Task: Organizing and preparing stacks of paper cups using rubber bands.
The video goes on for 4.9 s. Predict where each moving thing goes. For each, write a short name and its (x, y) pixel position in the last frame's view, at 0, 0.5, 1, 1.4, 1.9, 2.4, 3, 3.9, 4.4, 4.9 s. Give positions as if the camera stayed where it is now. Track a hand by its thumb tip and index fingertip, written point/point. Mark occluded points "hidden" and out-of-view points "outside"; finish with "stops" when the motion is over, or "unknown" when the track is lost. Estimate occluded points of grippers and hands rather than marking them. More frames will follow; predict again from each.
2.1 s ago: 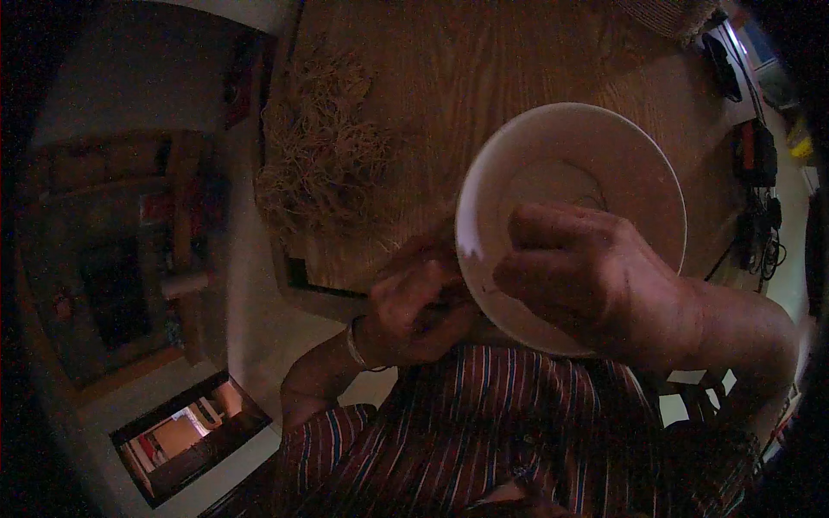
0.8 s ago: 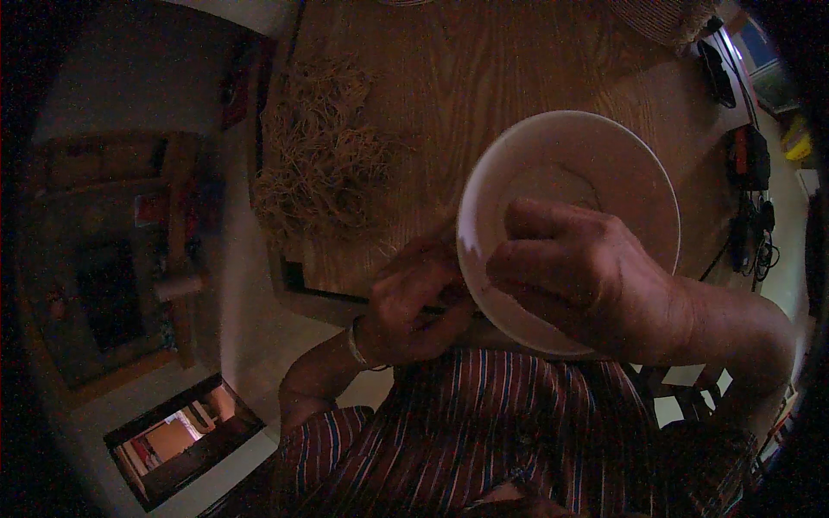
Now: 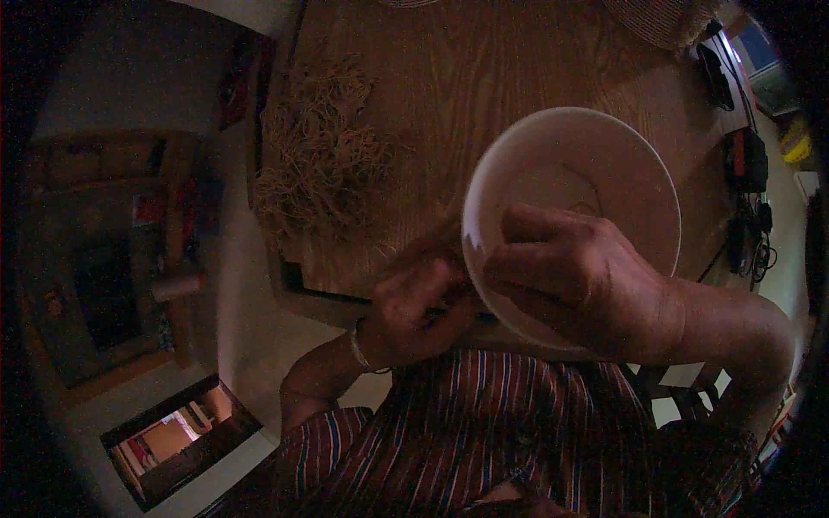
white and red paper bucket cup: (567, 228) (568, 230) (559, 268) (590, 270) (591, 272) (595, 269) (584, 263) (543, 290) (527, 285) (525, 285)
thin brown twine string: (490, 280) (501, 275) (511, 309) (537, 317) (539, 312) (542, 303) (533, 292) (489, 328) (470, 324) (468, 322)
left hand: (474, 291)/(466, 273) (454, 290)/(452, 265) (503, 329)/(505, 294) (539, 338)/(517, 312) (537, 320)/(522, 318) (523, 317)/(532, 309) (518, 304)/(520, 298) (436, 320)/(446, 312) (439, 329)/(437, 316) (445, 329)/(439, 321)
right hand: (509, 292)/(502, 279) (529, 286)/(519, 275) (529, 331)/(528, 324) (559, 331)/(555, 326) (551, 330)/(558, 323) (559, 315)/(558, 312) (560, 301)/(551, 298) (510, 332)/(513, 328) (493, 329)/(493, 319) (487, 327)/(488, 317)

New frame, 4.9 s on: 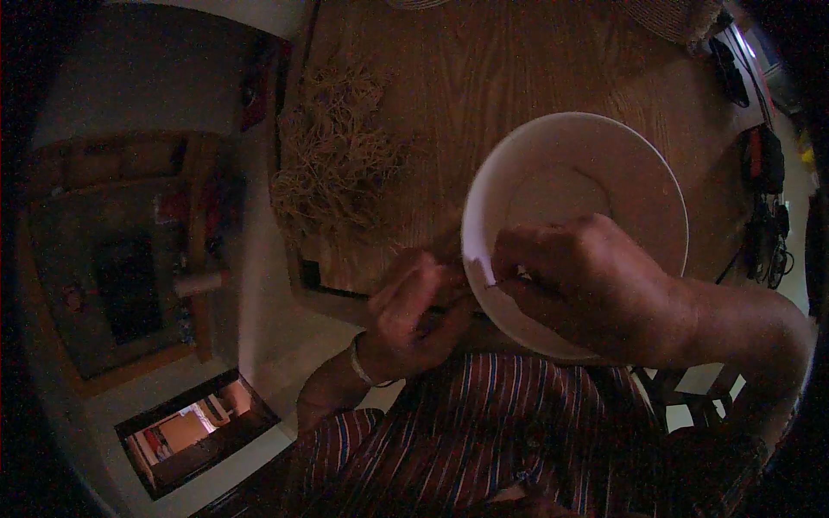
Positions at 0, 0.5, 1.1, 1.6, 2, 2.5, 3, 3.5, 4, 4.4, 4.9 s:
white and red paper bucket cup: (570, 236) (586, 232) (618, 212) (610, 156) (638, 123) (618, 156) (617, 153) (610, 127) (619, 140) stops
thin brown twine string: (494, 285) (512, 281) (537, 262) (489, 215) (567, 163) (559, 166) (566, 163) (585, 129) (581, 179) (601, 210) (587, 196)
left hand: (463, 300)/(455, 286) (485, 292)/(476, 281) (519, 280)/(516, 264) (468, 226)/(467, 209) (549, 176)/(561, 159) (553, 169)/(555, 138) (591, 163)/(589, 139) (593, 146)/(597, 128) (590, 238)/(580, 208) (601, 255)/(577, 233) (594, 246)/(588, 230)
right hand: (519, 292)/(521, 279) (530, 281)/(533, 272) (561, 265)/(556, 251) (578, 205)/(573, 196) (588, 177)/(585, 168) (579, 211)/(562, 191) (602, 226)/(552, 187) (604, 198)/(586, 165) (579, 177)/(595, 187) (586, 210)/(594, 214) (575, 194)/(585, 208)

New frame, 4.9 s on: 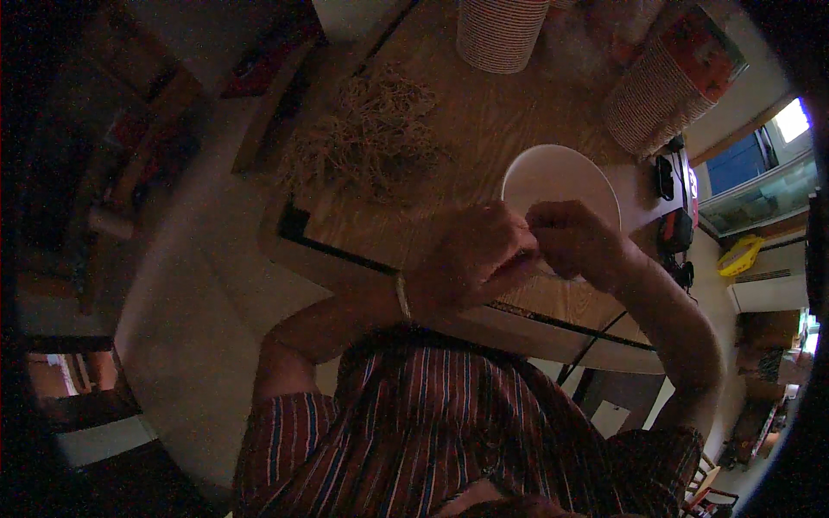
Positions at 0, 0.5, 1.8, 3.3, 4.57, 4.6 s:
white and red paper bucket cup: (558, 212) (557, 214) (558, 209) (562, 221) (570, 224) (570, 224)
left hand: (529, 272)/(529, 258) (500, 249)/(495, 245) (509, 237)/(508, 230) (510, 246)/(512, 237) (517, 256)/(517, 248) (518, 257)/(517, 250)
right hand: (526, 235)/(529, 245) (525, 238)/(525, 243) (529, 241)/(533, 235) (523, 239)/(525, 234) (538, 252)/(538, 247) (538, 252)/(539, 247)

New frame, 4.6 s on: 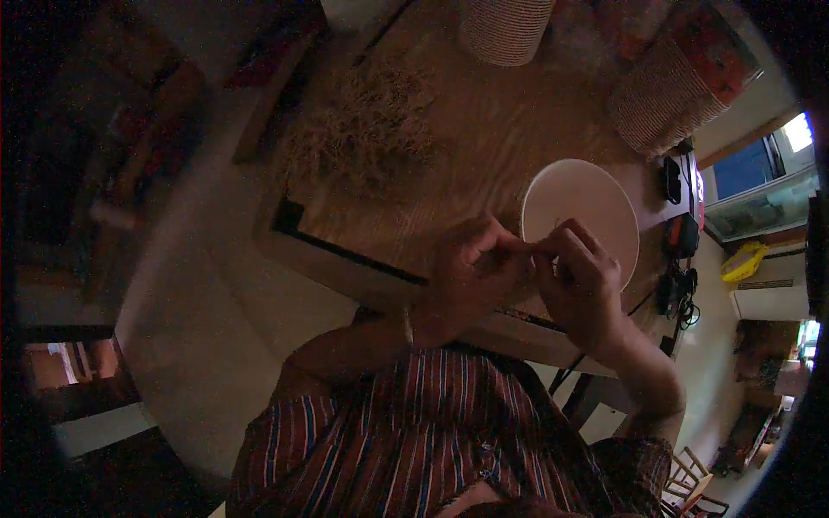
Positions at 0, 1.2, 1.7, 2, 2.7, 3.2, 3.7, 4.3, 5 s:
white and red paper bucket cup: (574, 231) (572, 231) (575, 223) (575, 223) (574, 222) (575, 221) (574, 221) (577, 222) (579, 212)
thin brown twine string: (531, 250) (527, 246) (535, 236) (535, 238) (535, 239) (536, 241) (535, 240) (542, 242) (540, 231)
left hand: (520, 262)/(519, 254) (521, 248)/(526, 246) (525, 237)/(532, 233) (524, 243)/(525, 236) (521, 245)/(515, 233) (529, 256)/(521, 236) (523, 250)/(517, 238) (542, 269)/(531, 248) (538, 261)/(534, 243)
right hand: (540, 258)/(540, 253) (533, 255)/(541, 251) (548, 241)/(549, 235) (549, 240)/(550, 234) (552, 240)/(551, 238) (549, 242)/(550, 241) (555, 241)/(553, 239) (557, 239)/(557, 239) (547, 232)/(546, 231)

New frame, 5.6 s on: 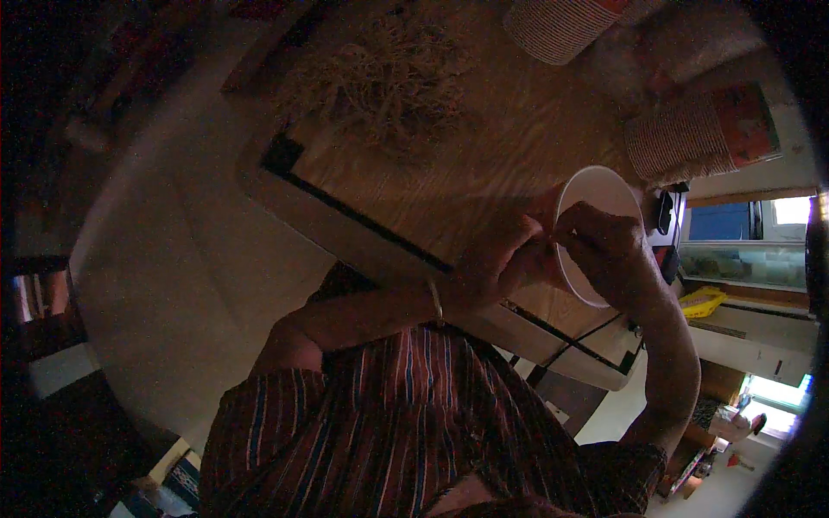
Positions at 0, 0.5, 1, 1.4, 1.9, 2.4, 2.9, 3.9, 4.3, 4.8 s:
white and red paper bucket cup: (589, 237) (584, 234) (585, 236) (583, 235) (586, 235) (605, 242) (587, 236) (583, 227) (577, 216) (569, 202)
thin brown twine string: (553, 237) (550, 241) (551, 240) (563, 250) (556, 253) (569, 263) (565, 246) (573, 275) (574, 280) (603, 263)
left hand: (544, 251)/(544, 235) (540, 254)/(541, 237) (542, 251)/(539, 236) (530, 249)/(529, 242) (543, 251)/(542, 242) (552, 270)/(557, 255) (532, 234)/(546, 207) (532, 265)/(553, 259) (531, 269)/(557, 267) (524, 256)/(557, 260)
right hand: (564, 239)/(565, 237) (565, 236)/(566, 234) (561, 243)/(562, 237) (588, 263)/(591, 257) (580, 268)/(585, 263) (584, 272)/(590, 269) (591, 256)/(599, 254) (607, 286)/(613, 282) (602, 317)/(601, 306) (595, 341)/(596, 328)

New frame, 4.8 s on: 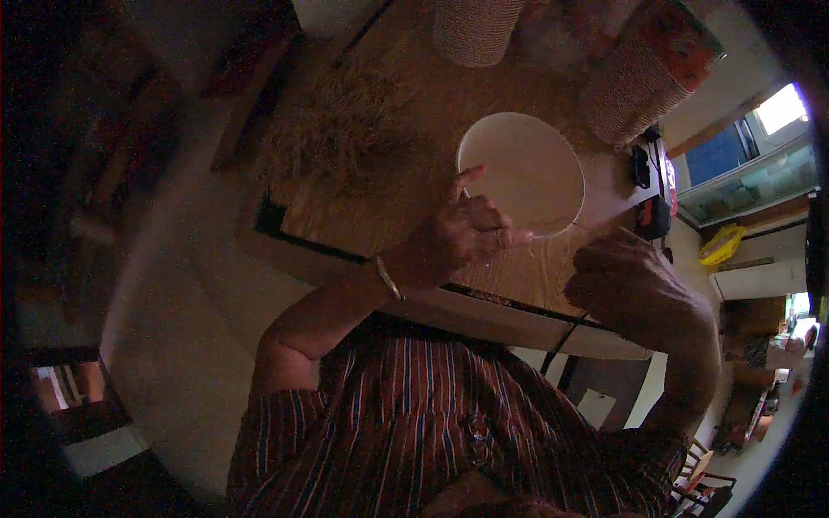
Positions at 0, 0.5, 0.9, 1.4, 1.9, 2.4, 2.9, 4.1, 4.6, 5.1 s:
white and red paper bucket cup: (519, 180) (532, 200) (515, 207) (498, 235) (527, 250) stops
thin brown twine string: (570, 227) (598, 247) (590, 227) (608, 221) (568, 211) (554, 199) (524, 208) (519, 216) (518, 221) (519, 224)
left hand: (498, 245)/(528, 239) (530, 271)/(557, 255) (525, 282)/(548, 257) (517, 294)/(537, 274) (503, 199)/(498, 160) (511, 209)/(520, 209) (496, 213)/(498, 200) (504, 187)/(495, 204) (519, 220)/(507, 218) (507, 221)/(504, 215)
right hand: (586, 305)/(583, 291) (658, 229)/(659, 222) (648, 178)/(639, 163) (692, 143)/(694, 113) (567, 177)/(563, 171) (585, 193)/(582, 181) (520, 220)/(522, 185) (532, 230)/(531, 228) (523, 233)/(521, 227) (526, 233)/(533, 226)

